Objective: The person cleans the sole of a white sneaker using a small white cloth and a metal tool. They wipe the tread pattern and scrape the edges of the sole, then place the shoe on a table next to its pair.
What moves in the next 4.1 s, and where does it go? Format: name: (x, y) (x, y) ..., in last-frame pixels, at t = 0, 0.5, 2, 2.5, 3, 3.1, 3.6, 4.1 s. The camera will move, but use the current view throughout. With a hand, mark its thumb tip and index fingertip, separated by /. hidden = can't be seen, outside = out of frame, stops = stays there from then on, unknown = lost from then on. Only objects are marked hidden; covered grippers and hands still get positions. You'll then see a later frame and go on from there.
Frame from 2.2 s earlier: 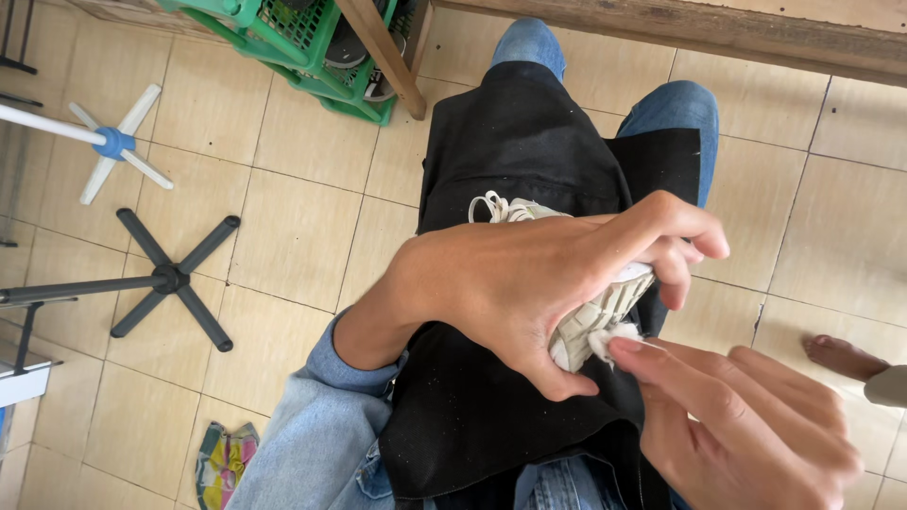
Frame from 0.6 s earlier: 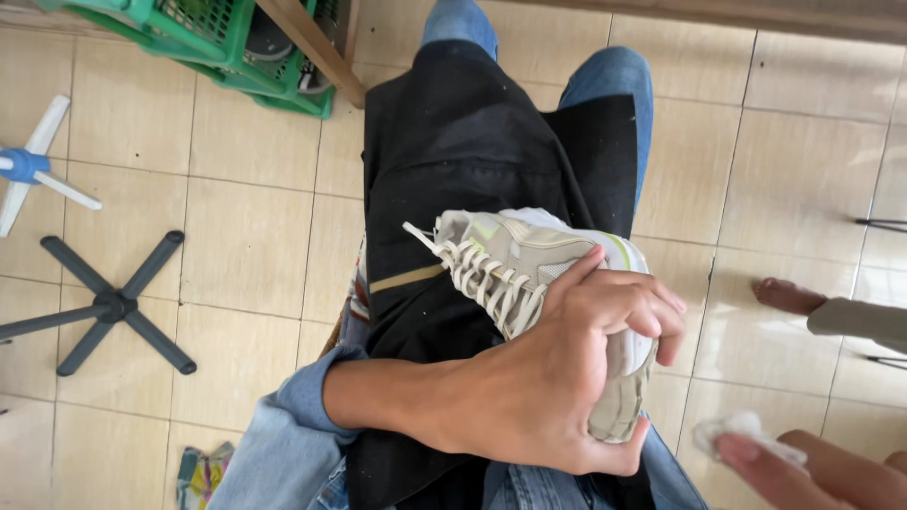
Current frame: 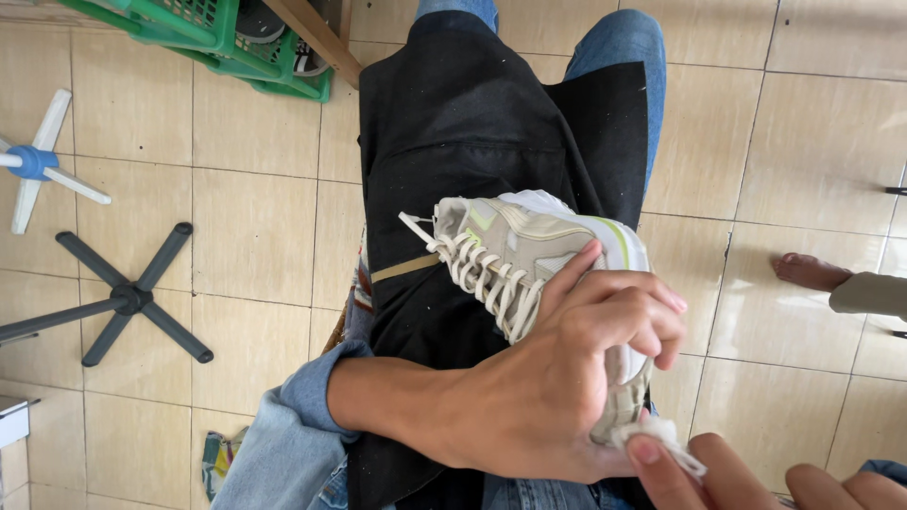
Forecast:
white and beige sneaker: (546, 290) (556, 274) (616, 127) (632, 100) (622, 118) (618, 119) (638, 131) (644, 72)
small white cloth wad: hidden hidden (790, 187) (745, 218) (766, 190) (751, 201) (824, 214) (783, 169)
left hand: (664, 454)/(648, 366) (669, 422)/(708, 384) (743, 255)/(748, 176) (797, 208)/(758, 171) (752, 249)/(764, 171) (762, 247)/(765, 176) (775, 263)/(799, 147) (731, 196)/(759, 43)

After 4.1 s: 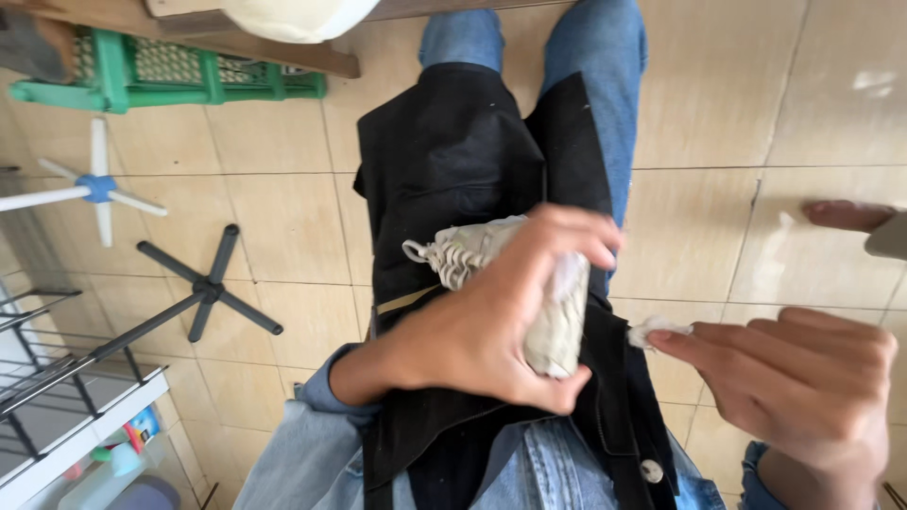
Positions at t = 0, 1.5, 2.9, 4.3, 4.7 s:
white and beige sneaker: (522, 280) (420, 400) (423, 428) (436, 400) (427, 395)
small white cloth wad: (655, 333) (489, 437) (541, 418) (562, 417) (550, 406)
left hand: (587, 390)/(605, 273) (537, 400)/(551, 438) (533, 409)/(508, 426) (559, 380)/(506, 365) (548, 370)/(496, 371)
right hand: (681, 345)/(659, 350) (603, 503)/(577, 411) (588, 449)/(567, 432) (601, 425)/(585, 426) (609, 435)/(581, 420)

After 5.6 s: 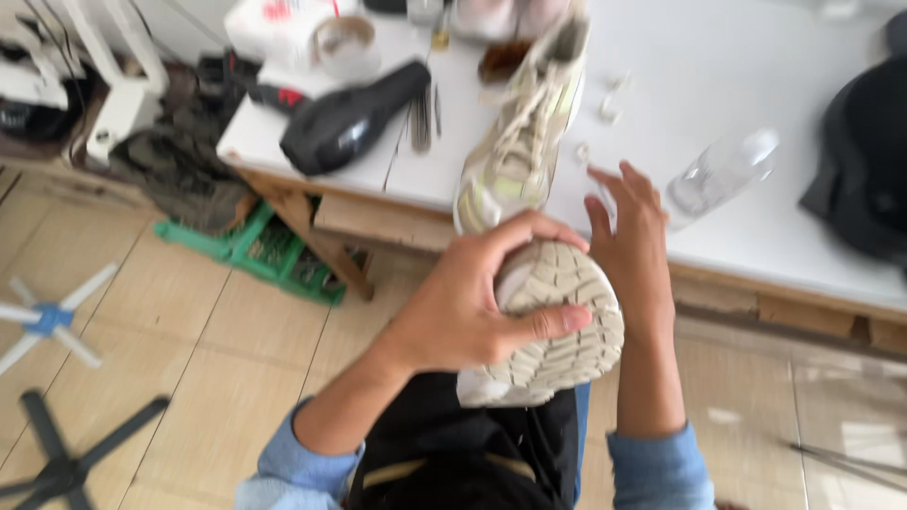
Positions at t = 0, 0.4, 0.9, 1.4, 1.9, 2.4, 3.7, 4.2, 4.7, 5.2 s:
white and beige sneaker: (546, 326) (601, 278) (684, 209) (664, 129) (631, 89) (652, 99) (666, 87) (507, 351) (473, 462) (472, 476)
small white cloth wad: (582, 153) hidden hidden hidden hidden hidden hidden hidden (512, 363) (532, 348)
left hand: (588, 334)/(588, 267) (651, 207)/(669, 177) (748, 103)/(824, 135) outside/(767, 3) outside outside (663, 21)/outside (491, 309)/(490, 243) (513, 391)/(528, 372) (540, 405)/(543, 402)
right hand: (605, 208)/(598, 179) (572, 346)/(618, 268) (619, 258)/(669, 196) (621, 205)/(647, 163) (588, 219)/(649, 177) (593, 236)/(654, 192) (580, 305)/(652, 255) (576, 191)/(592, 177) (591, 387)/(587, 382) (553, 423)/(555, 425)

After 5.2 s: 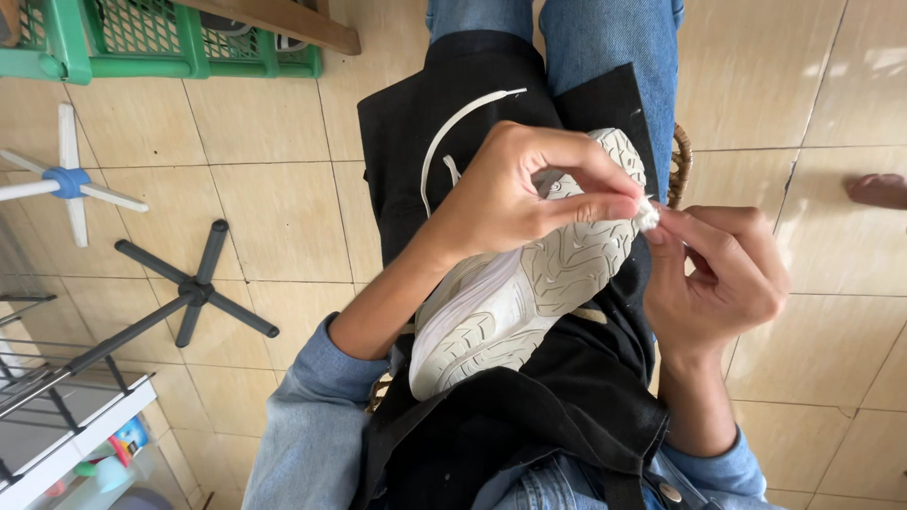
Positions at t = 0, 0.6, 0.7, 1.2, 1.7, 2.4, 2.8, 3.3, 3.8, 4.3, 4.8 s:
small white cloth wad: (645, 214) (662, 213) (619, 258) (697, 239) (673, 212) (675, 193) (679, 216) (597, 265) (590, 259) (589, 257) (580, 260)
left hand: (638, 221)/(644, 209) (663, 225)/(667, 205) (667, 187)/(677, 178) (693, 279)/(720, 217) (706, 216)/(705, 199) (656, 199)/(667, 184) (684, 229)/(691, 195) (687, 165)/(684, 171) (640, 198)/(669, 186) stops
right hand: (657, 216)/(660, 218) (665, 232)/(657, 248) (642, 272)/(641, 275) (688, 265)/(698, 245) (684, 232)/(689, 223) (677, 200)/(694, 217) (634, 243)/(698, 215) (623, 262)/(604, 265) (633, 253)/(595, 262) (634, 242)/(594, 257) (617, 245)/(589, 257)

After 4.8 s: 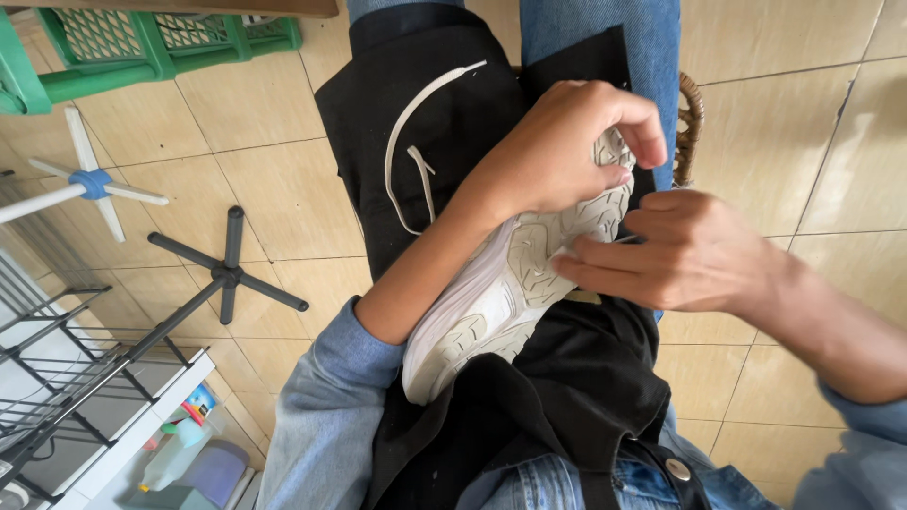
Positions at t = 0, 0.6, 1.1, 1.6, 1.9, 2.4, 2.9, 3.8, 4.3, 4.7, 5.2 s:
white and beige sneaker: (514, 266) (518, 259) (522, 265) (527, 266) (524, 263) (514, 282) (518, 271) (484, 284) (495, 297) (531, 254) (544, 234)
small white cloth wad: (560, 259) (550, 253) (552, 235) (568, 262) (557, 238) (535, 231) (640, 208) (632, 392) (650, 360) (548, 337) (490, 328)
left hand: (626, 181)/(657, 173) (627, 172)/(643, 163) (624, 172)/(640, 168) (627, 171)/(644, 166) (625, 170)/(642, 166) (600, 165)/(623, 162) (589, 150)/(625, 127) (413, 168)/(400, 113) (433, 177)/(421, 113) (611, 178)/(640, 77) (616, 158)/(639, 75)
right hand: (601, 239)/(568, 257) (606, 259)/(557, 261) (592, 243)/(566, 242) (614, 268)/(570, 272) (594, 261)/(557, 252) (571, 239)/(536, 244) (668, 210)/(646, 215) (633, 409)/(637, 387) (654, 372)/(660, 357) (578, 340)/(561, 350) (545, 334)/(500, 335)

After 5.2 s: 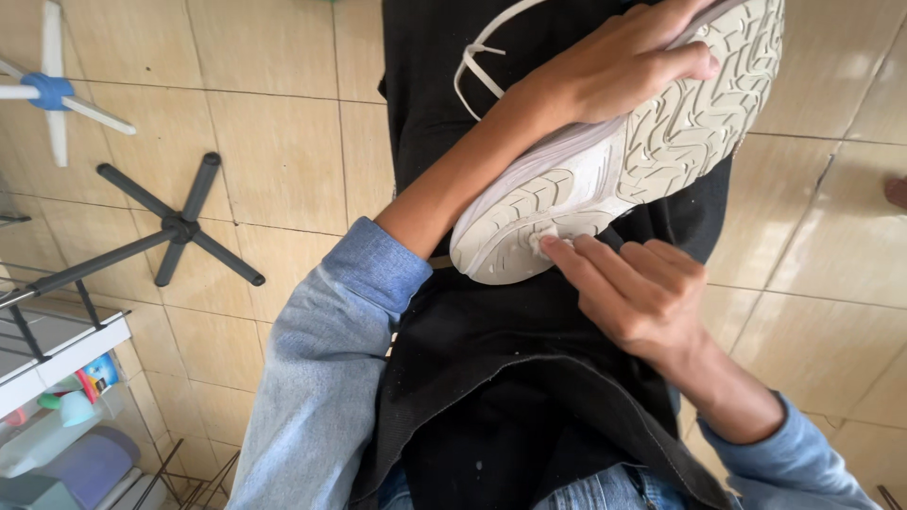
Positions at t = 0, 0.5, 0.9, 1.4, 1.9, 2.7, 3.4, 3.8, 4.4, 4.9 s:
white and beige sneaker: (621, 149) (617, 147) (623, 153) (623, 161) (622, 165) (617, 158) (626, 148) (624, 139) stops
small white cloth wad: (544, 241) (537, 231) (557, 239) (610, 249) (544, 236) (544, 228) (547, 215) (586, 234) (557, 251) (534, 257)
left hand: (716, 75)/outside (710, 60)/(684, 66) (711, 70)/(679, 92) (709, 75)/(658, 81) (711, 71)/(703, 96) (703, 72)/(663, 101) (719, 69)/(677, 72) (726, 50)/(667, 49) (730, 42)/(676, 43) (722, 44)/(672, 51)
right hand: (609, 252)/(554, 250) (586, 237)/(544, 241) (595, 244)/(570, 250) (631, 250)/(612, 258) (583, 245)/(552, 248) (606, 237)/(554, 237) (617, 231)/(571, 220) (632, 233)/(598, 245) (595, 255)/(573, 255) (562, 258)/(545, 261)

